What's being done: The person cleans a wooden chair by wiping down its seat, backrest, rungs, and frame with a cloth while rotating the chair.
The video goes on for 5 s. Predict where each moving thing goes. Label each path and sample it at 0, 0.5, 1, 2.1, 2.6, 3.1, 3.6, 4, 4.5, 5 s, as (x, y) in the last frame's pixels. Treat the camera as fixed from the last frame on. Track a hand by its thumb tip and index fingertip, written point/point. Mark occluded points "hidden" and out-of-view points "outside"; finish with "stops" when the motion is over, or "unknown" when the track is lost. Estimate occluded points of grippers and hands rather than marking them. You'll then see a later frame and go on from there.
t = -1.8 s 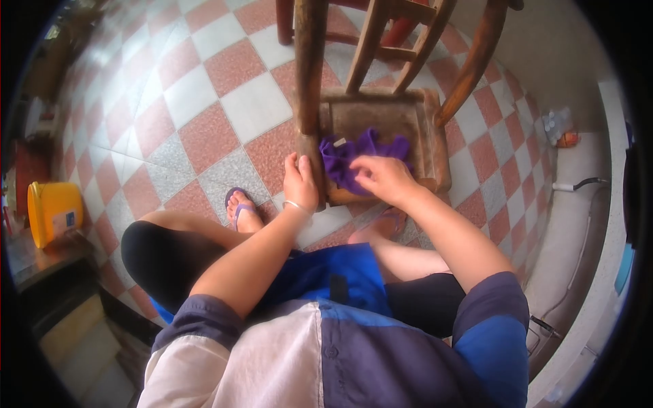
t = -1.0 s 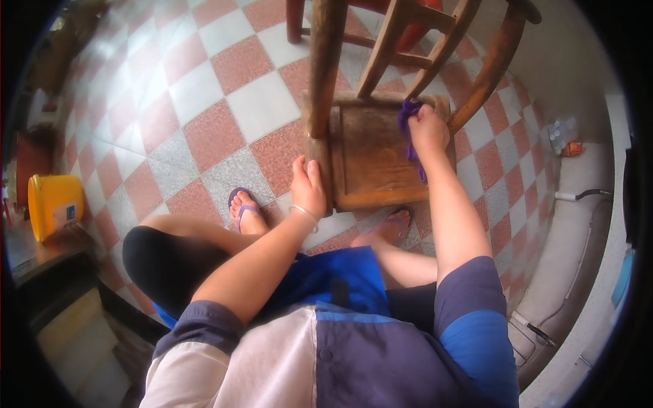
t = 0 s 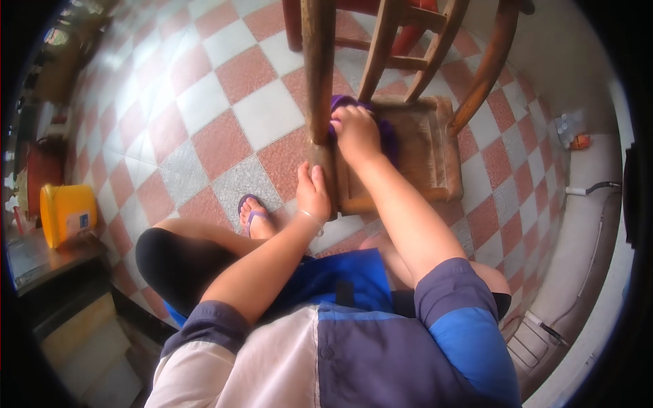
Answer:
purple cloth: (367, 126) (381, 142) (403, 124) (426, 147) (414, 116) (409, 129) (367, 117) (374, 139) (409, 135) (359, 170)
left hand: (316, 167)/(307, 161) (317, 166)/(310, 161) (316, 167)/(308, 161) (319, 166)/(310, 162) (320, 166)/(311, 161) (321, 166)/(312, 161) (320, 168)/(312, 160) (319, 168)/(311, 161) (320, 167)/(313, 162) (300, 135)/(294, 135)
right hand: (334, 123)/(335, 116) (334, 129)/(327, 117) (409, 100)/(414, 91) (429, 130)/(427, 117) (399, 113)/(403, 95) (388, 144)/(392, 128) (336, 117)/(332, 105) (377, 138)/(364, 120) (396, 150)/(391, 127) (330, 187)/(323, 174)

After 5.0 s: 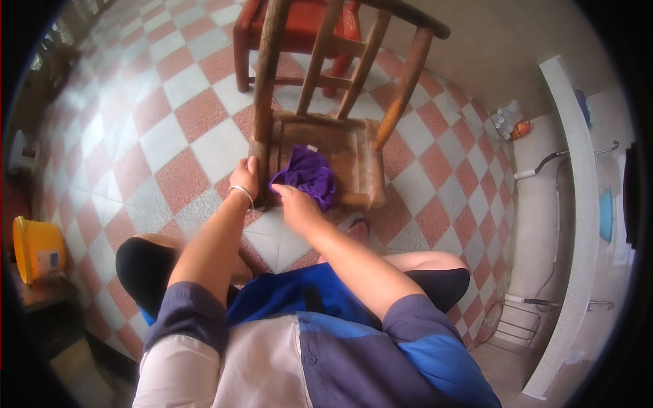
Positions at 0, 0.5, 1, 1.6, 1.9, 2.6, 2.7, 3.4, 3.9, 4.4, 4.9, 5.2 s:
brown wooden chair: (322, 131) (310, 123) (310, 128) (309, 123) (307, 125) (303, 128) (303, 128) (303, 127) (301, 127) (302, 122) stops
purple cloth: (306, 177) (298, 139) (292, 167) (297, 148) (303, 155) (306, 167) (304, 165) (312, 165) (303, 152) (296, 149) (307, 141) (307, 141)
left hand: (254, 157)/(249, 160) (311, 161)/(316, 154) (320, 203)/(324, 196) (343, 135)/(339, 133) (334, 178)/(332, 177) (337, 189)/(334, 183) (341, 173)/(337, 169) (334, 198)/(330, 196) (346, 141)/(341, 141) (309, 130)/(307, 132) (334, 126)/(320, 114) (312, 122)/(304, 113)
right hand: (284, 195)/(276, 185) (303, 159)/(295, 158) (352, 162)/(375, 162) (352, 163)/(373, 162) (373, 157)/(361, 166) (361, 161)/(353, 168) (361, 161)/(353, 168) (360, 163)/(352, 170) (356, 162)/(354, 169) (353, 164)/(355, 170) (352, 165)/(355, 170) (348, 165)/(355, 170)

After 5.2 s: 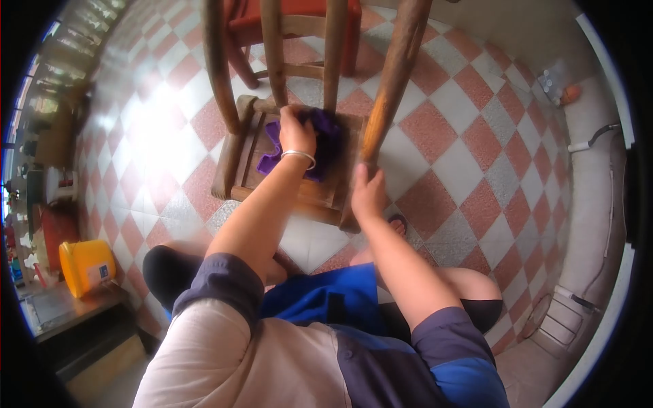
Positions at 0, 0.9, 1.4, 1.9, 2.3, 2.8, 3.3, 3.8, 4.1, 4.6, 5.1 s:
purple cloth: (308, 143) (307, 163) (309, 181) (296, 119) (300, 123) (309, 131) (332, 149) (316, 200) (331, 190) (316, 190) (316, 211)
left hand: (311, 119)/(300, 111) (346, 158)/(342, 140) (311, 168)/(301, 156) (307, 123)/(300, 113) (319, 134)/(321, 125) (328, 144)/(325, 138) (342, 159)/(343, 162) (329, 230)/(330, 223) (352, 173)/(346, 171) (333, 203)/(333, 197) (335, 231)/(330, 226)
right hand: (360, 165)/(373, 167) (360, 163)/(372, 166) (361, 162)/(380, 165) (360, 163)/(371, 165) (361, 164)/(373, 165) (361, 163)/(373, 167) (365, 162)/(374, 165) (385, 171)/(376, 171) (378, 177)/(367, 179) (373, 186)/(363, 188) (376, 181)/(370, 183)

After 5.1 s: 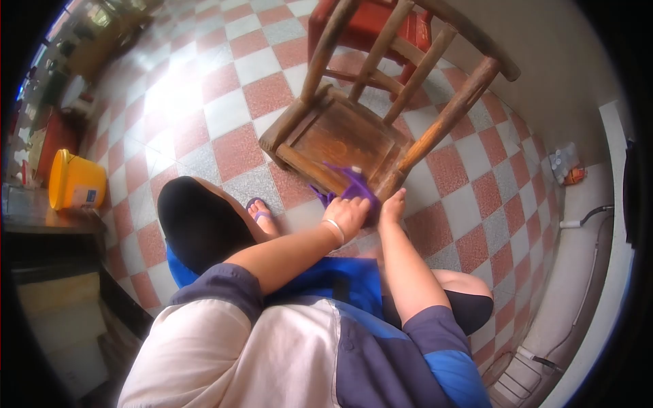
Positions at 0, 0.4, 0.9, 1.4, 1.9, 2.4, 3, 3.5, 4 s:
brown wooden chair: (359, 124) (348, 120) (357, 122) (368, 129) (344, 142) (355, 151) (351, 143) (349, 136) (352, 134)
purple cloth: (353, 194) (356, 188) (381, 209) (397, 217) (374, 215) (367, 121) (403, 147) (415, 139) (363, 97)
left hand: (364, 216)/(360, 210) (376, 198)/(376, 186) (294, 134)/(279, 135) (337, 140)/(326, 124) (328, 181)/(320, 151) (332, 178)/(325, 142) (337, 179)/(329, 153) (327, 230)/(351, 197) (302, 170)/(319, 157)
right hand: (402, 190)/(393, 193) (375, 207)/(378, 192) (392, 207)/(389, 200) (400, 203)/(395, 198) (374, 202)/(373, 195) (373, 153)/(371, 137) (396, 163)/(396, 149) (434, 130)/(428, 119) (377, 98)/(382, 97)

